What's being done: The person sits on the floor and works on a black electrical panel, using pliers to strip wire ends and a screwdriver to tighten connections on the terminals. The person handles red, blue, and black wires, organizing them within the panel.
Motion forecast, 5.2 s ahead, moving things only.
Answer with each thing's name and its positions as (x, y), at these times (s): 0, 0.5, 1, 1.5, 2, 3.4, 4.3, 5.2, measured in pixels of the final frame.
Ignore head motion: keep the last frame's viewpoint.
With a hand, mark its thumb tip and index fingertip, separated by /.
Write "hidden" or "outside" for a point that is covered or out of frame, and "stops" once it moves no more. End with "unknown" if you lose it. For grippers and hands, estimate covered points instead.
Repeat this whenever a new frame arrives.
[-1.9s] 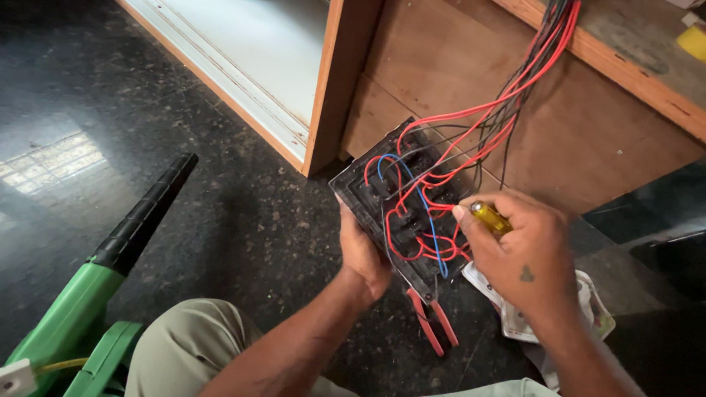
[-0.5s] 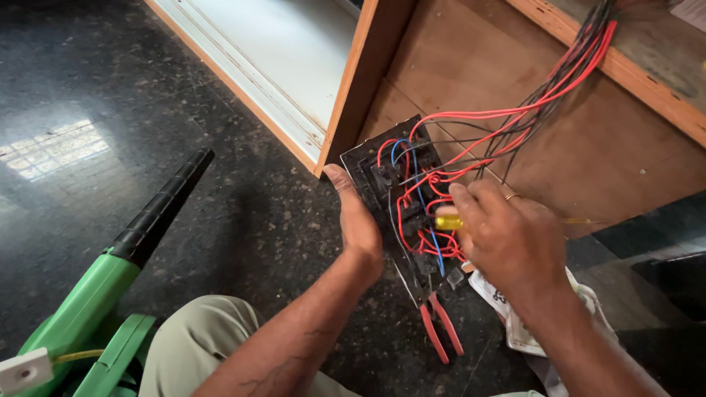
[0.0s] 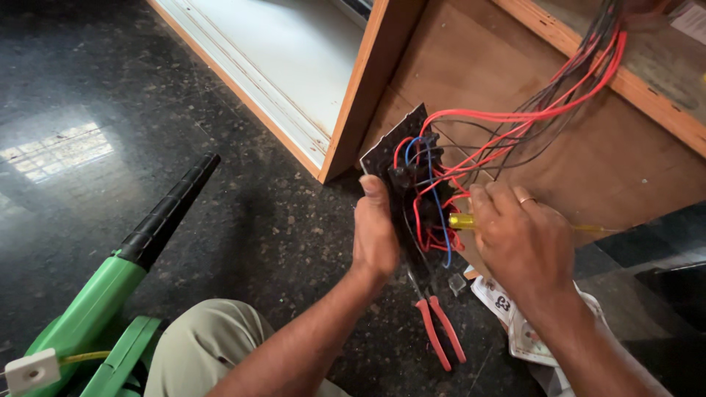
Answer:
black electrical switch panel with wires: (410, 193) (422, 207) (425, 211) (422, 206) (425, 208) (429, 212) (423, 209) (425, 205)
yellow screwdriver: (463, 222) (496, 195) (504, 179) (501, 196) (490, 183) (507, 190) (492, 195) (505, 190)
left hand: (367, 176)/(409, 173) (358, 158)/(419, 166) (366, 161)/(424, 173) (370, 164)/(424, 183) (380, 170)/(425, 199) (380, 168)/(424, 196) (382, 175)/(422, 198) (386, 174)/(422, 201)
right hand: (483, 216)/(475, 188) (475, 194)/(476, 175) (476, 179)/(474, 175) (485, 187)/(479, 179) (487, 183)/(481, 177) (495, 190)/(479, 176) (483, 185)/(476, 185) (489, 185)/(485, 175)

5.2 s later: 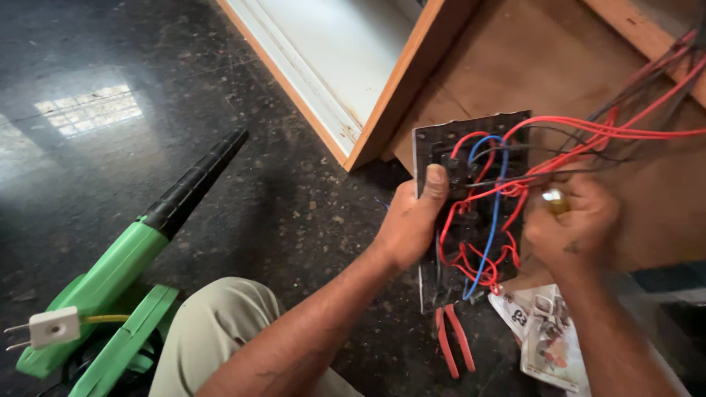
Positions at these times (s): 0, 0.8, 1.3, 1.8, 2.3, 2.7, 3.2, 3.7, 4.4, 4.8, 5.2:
black electrical switch panel with wires: (472, 207) (474, 209) (470, 209) (470, 210) (469, 209) (463, 208) (468, 217) stops
yellow screwdriver: (556, 201) (569, 207) (545, 201) (560, 187) (551, 186) (540, 189) (679, 216) (662, 214) (656, 209) (665, 202) (657, 199)
left hand: (436, 170)/(466, 203) (439, 170)/(470, 201) (436, 170)/(466, 203) (436, 166)/(465, 202) (436, 169)/(465, 199) (435, 164)/(445, 207) (421, 161)/(462, 185) stops
right hand: (539, 194)/(535, 182) (535, 202)/(540, 192) (517, 197)/(524, 187) (528, 194)/(530, 186) (520, 195)/(523, 186) (508, 193)/(517, 189) (629, 244)/(613, 226) (640, 214)/(679, 209) (619, 203)/(651, 198) (613, 193)/(652, 204) (616, 193)/(639, 198)

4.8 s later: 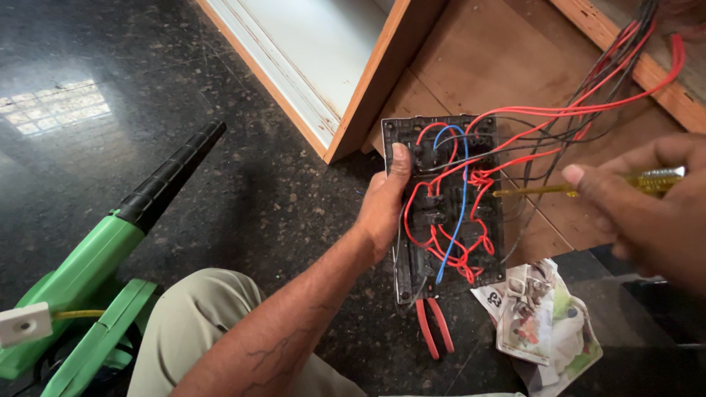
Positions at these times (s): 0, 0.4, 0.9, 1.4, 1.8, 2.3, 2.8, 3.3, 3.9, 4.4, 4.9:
yellow screwdriver: (618, 183) (610, 180) (582, 193) (541, 179) (513, 169) (498, 167) (504, 168) (515, 163) (514, 155) (492, 174) (515, 177)
left hand: (396, 148)/(440, 170) (395, 147)/(441, 170) (395, 146)/(439, 170) (395, 143)/(439, 167) (397, 144)/(440, 168) (405, 149)/(444, 186) (412, 153)/(443, 185) (411, 151)/(444, 185) (414, 155)/(446, 189) (408, 153)/(441, 184) (403, 148)/(440, 179)
right hand: (572, 176)/(607, 185) (575, 176)/(596, 181) (550, 201)/(556, 173) (560, 222)/(563, 201) (504, 188)/(511, 172) (500, 185)/(505, 173) (498, 188)/(508, 194) (498, 189)/(498, 186) (496, 184)/(503, 188) (491, 188)/(498, 187) (497, 196)/(496, 175)

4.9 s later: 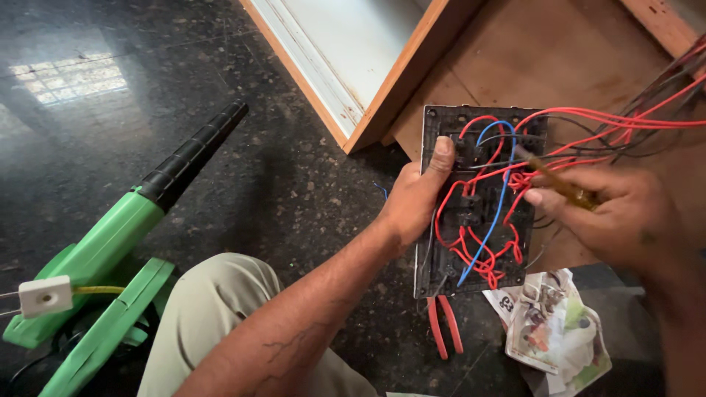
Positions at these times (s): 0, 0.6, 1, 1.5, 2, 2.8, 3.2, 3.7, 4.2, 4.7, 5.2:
black electrical switch panel with wires: (478, 198) (475, 198) (481, 201) (480, 204) (474, 202) (471, 203) (468, 201) (469, 199) (467, 190) stops
yellow screwdriver: (557, 182) (528, 174) (531, 181) (542, 177) (515, 168) (625, 230) (631, 232) (575, 218) (566, 214) (607, 221) (577, 208)
left hand: (442, 143)/(474, 178) (445, 147)/(471, 184) (447, 148)/(477, 180) (441, 145)/(475, 170) (443, 147)/(469, 180) (437, 141)/(464, 166) (437, 142)/(464, 164) (441, 141)/(463, 168) (445, 143)/(464, 176) (447, 145)/(466, 176) (446, 143)/(459, 178)
right hand: (535, 201)/(535, 179) (529, 189)/(527, 187) (529, 199)/(533, 202) (530, 200)/(524, 182) (525, 195)/(518, 188) (612, 239)/(620, 216) (609, 237)/(620, 215) (591, 253)/(589, 240) (585, 248)/(581, 224) (586, 231)/(608, 204) (587, 216)/(616, 209)

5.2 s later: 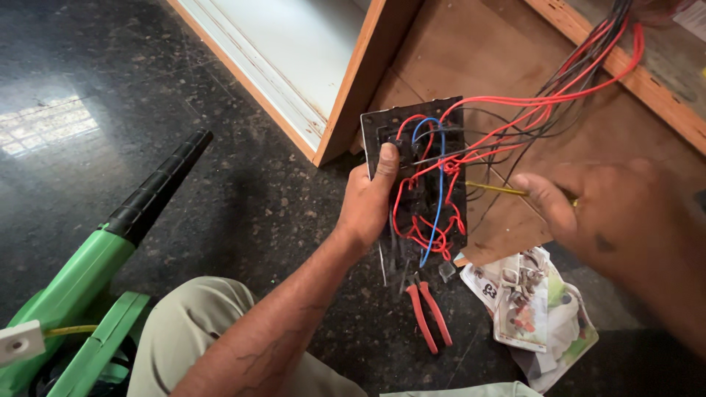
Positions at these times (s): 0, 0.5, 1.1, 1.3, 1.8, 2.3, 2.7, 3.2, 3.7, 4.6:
black electrical switch panel with wires: (417, 185) (418, 182) (417, 180) (418, 183) (416, 182) (418, 173) (422, 170) (412, 159) stops
yellow screwdriver: (513, 192) (534, 200) (532, 202) (522, 189) (532, 199) (522, 203) (507, 199) (487, 185) (504, 193) (489, 183)
left hand: (387, 148)/(410, 178) (387, 147)/(412, 171) (389, 148)/(409, 175) (389, 150)/(412, 174) (389, 148)/(408, 180) (393, 151)/(406, 185) (395, 149)/(410, 175) (382, 132)/(398, 156) (372, 124)/(418, 138) (408, 145)/(408, 144)
right hand: (521, 197)/(547, 188) (523, 209)/(545, 188) (519, 214)/(546, 204) (525, 206)/(565, 196) (519, 210)/(545, 197) (524, 225)/(542, 195) (516, 212)/(528, 213) (500, 201)/(510, 194) (502, 204)/(526, 205) (500, 194)/(506, 206)

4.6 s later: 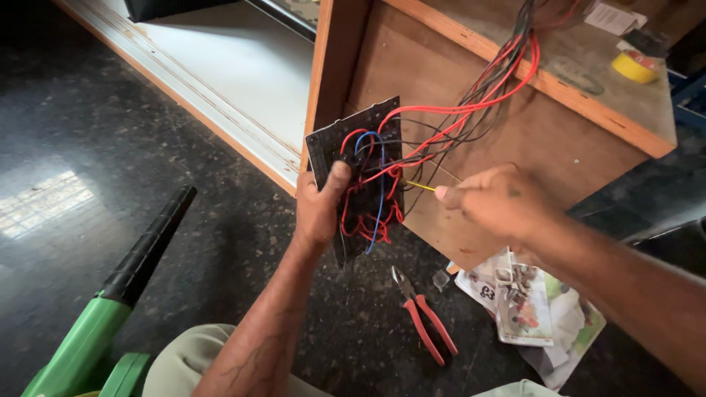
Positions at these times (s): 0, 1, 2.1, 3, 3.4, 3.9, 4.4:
black electrical switch panel with wires: (360, 179) (363, 190) (396, 214) (420, 230) (411, 222) stops
yellow screwdriver: (428, 189) (433, 199) (506, 259) (490, 254) (471, 245) stops
left hand: (344, 167)/(353, 166) (341, 171)/(355, 174) (333, 179)/(370, 174) (332, 234)/(335, 233) (339, 234)/(346, 222) (419, 316)/(430, 301) (387, 269)/(381, 263)
right hand: (437, 197)/(448, 207) (452, 219)/(458, 198) (472, 256)/(479, 264) (477, 257)/(464, 267) (457, 257)/(444, 263) (459, 255)/(449, 271) (455, 256)/(449, 264)

